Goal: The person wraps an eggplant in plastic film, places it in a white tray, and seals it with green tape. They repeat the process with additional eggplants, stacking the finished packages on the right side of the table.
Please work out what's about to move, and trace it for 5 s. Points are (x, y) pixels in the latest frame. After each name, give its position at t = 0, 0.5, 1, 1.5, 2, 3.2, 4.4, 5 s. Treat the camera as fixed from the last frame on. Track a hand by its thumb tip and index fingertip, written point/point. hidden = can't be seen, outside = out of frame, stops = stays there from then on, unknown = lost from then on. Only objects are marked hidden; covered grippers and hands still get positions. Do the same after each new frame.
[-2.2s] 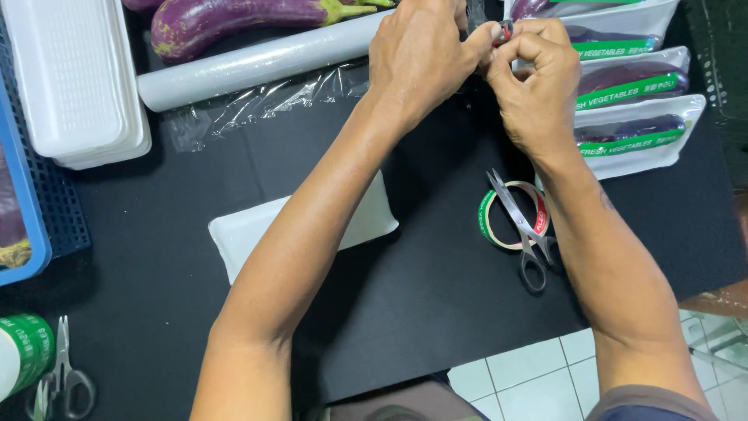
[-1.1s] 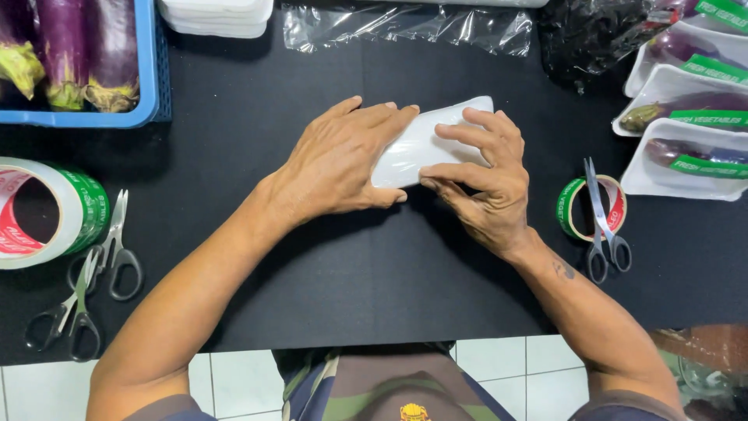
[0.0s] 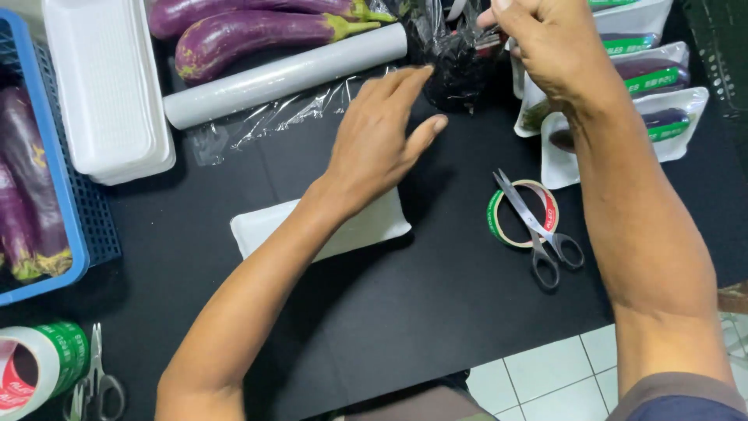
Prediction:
white foam tray with wrapped eggplant: (320, 228) (320, 228) (320, 228) (328, 221) (323, 213) (326, 212) (323, 212) (333, 212)
left hand: (438, 123)/(427, 70) (479, 41)/(448, 58) (489, 37)/(451, 56) (294, 287)/(258, 180) (299, 275)/(259, 211) (334, 304)/(287, 246) (483, 38)/(455, 60) (304, 161)/(285, 137)
right hand: (491, 3)/(486, 30) (489, 55)/(492, 72) (492, 57)/(490, 76) (391, 228)/(392, 229) (278, 275)/(279, 271) (351, 209)/(353, 168) (483, 55)/(485, 75) (402, 257)/(397, 259)

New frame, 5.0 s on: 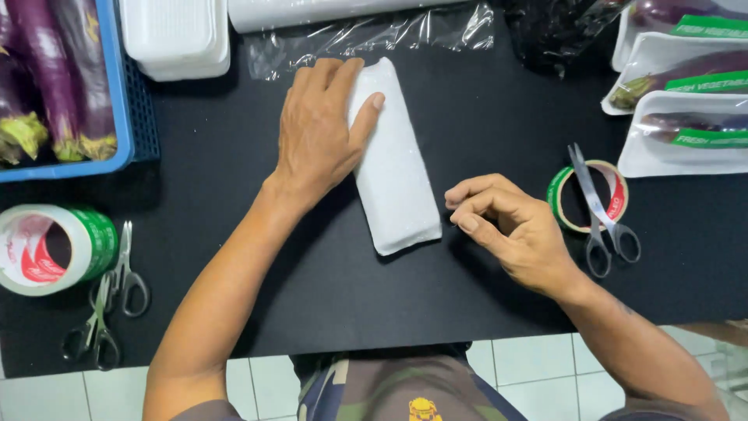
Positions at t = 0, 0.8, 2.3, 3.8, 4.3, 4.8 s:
left hand: (375, 94)/(359, 63) (401, 163)/(406, 105) (575, 23)/outside (413, 117)/(408, 79) stops
right hand: (462, 218)/(454, 219) (416, 231)/(411, 225) outside (401, 252)/(397, 248) (389, 230)/(403, 210) (393, 256)/(408, 176)

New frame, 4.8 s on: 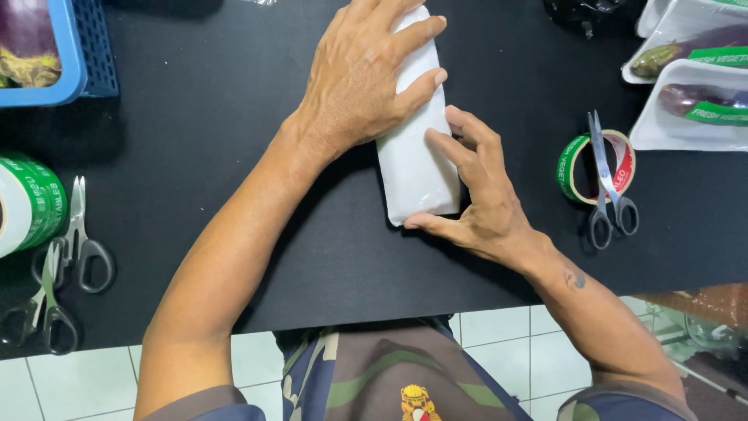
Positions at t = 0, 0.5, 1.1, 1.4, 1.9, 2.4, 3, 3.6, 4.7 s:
white foam tray with wrapped eggplant: (414, 117) (456, 121) (411, 110) (401, 123) (398, 125) (410, 128) (409, 143) (398, 146) (396, 150)
left hand: (442, 70)/(438, 23) (351, 52)/(350, 69) (362, 135)/(329, 61) (381, 165)/(379, 82) (377, 161)/(397, 96) (359, 134)/(330, 55) (353, 132)/(343, 70) (328, 99)/(314, 51) (274, 63)/(247, 11)
right hand: (406, 226)/(433, 138) (599, 143)/(533, 126) (478, 118)/(511, 45) (436, 146)/(465, 69) (439, 149)/(460, 78) (439, 155)/(466, 88) (432, 173)/(475, 87) (466, 154)/(483, 91) (508, 52)/(518, 13)

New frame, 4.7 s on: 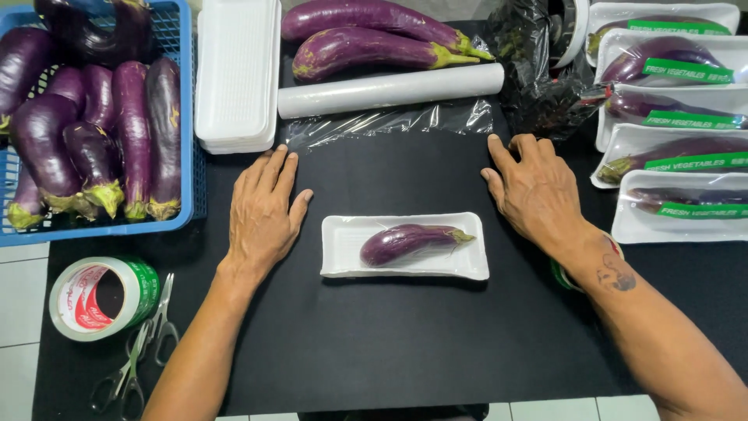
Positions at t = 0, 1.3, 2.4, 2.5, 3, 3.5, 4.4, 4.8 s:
left hand: (310, 188)/(294, 157) (370, 273)/(361, 216) (324, 247)/(325, 220) (325, 236)/(323, 211) (258, 125)/(248, 103) (365, 191)/(372, 181) stops
right hand: (488, 169)/(493, 142) (427, 285)/(432, 216) (485, 223)/(480, 215) (474, 221)/(473, 206) (353, 361)/(347, 362) (357, 348)/(351, 352) (394, 345)/(391, 345) (596, 278)/(615, 263)

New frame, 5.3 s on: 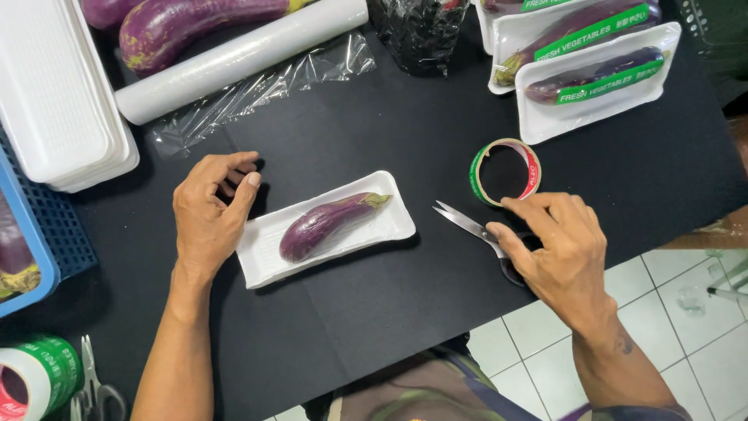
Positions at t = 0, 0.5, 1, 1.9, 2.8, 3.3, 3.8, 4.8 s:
narrow green printed tape roll: (505, 172) (274, 90) (278, 117) (295, 120) (301, 128) (300, 128) (288, 123) (285, 121)
black-handled scissors: (491, 237) (481, 234) (460, 227) stops
left hand: (256, 171)/(256, 157) (293, 179)/outside (293, 162)/(200, 33) (293, 167)/(209, 16) (312, 180)/(232, 30) (312, 172)/(244, 40) (308, 158)/(233, 38) (298, 157)/(219, 36)
right hand: (488, 225)/(502, 208) (304, 166)/(295, 149) (322, 136)/(318, 104) (302, 149)/(304, 108) (309, 135)/(306, 58) (292, 149)/(293, 123) (288, 140)/(281, 127) (292, 140)/(290, 116)

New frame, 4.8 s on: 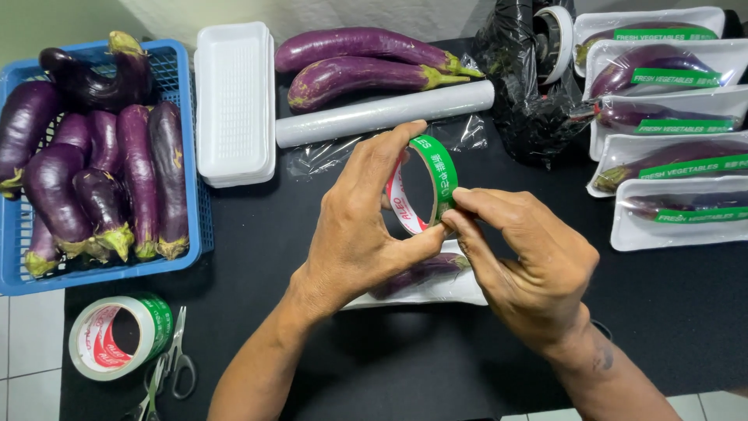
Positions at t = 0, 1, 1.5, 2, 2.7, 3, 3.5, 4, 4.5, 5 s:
narrow green printed tape roll: (422, 186) (417, 184) (416, 181) (417, 181) (420, 188) (427, 196) (444, 231) (451, 234) (467, 237) (464, 239)
left hand: (439, 223)/(421, 127) (438, 218)/(414, 123) (438, 216)/(414, 123) (438, 215)/(414, 122) (445, 227)/(416, 127) (439, 250)/(450, 152) (473, 270)/(468, 176) (483, 276)/(472, 188) (485, 281)/(475, 190) (479, 284)/(475, 193)
right hand: (450, 213)/(460, 198) (446, 210)/(454, 199) (445, 208)/(456, 198) (446, 206)/(456, 192) (458, 200)/(461, 199) (475, 201)/(475, 210) (510, 205)/(508, 211) (487, 202)/(533, 176) (497, 204)/(528, 148) (505, 205)/(537, 193)

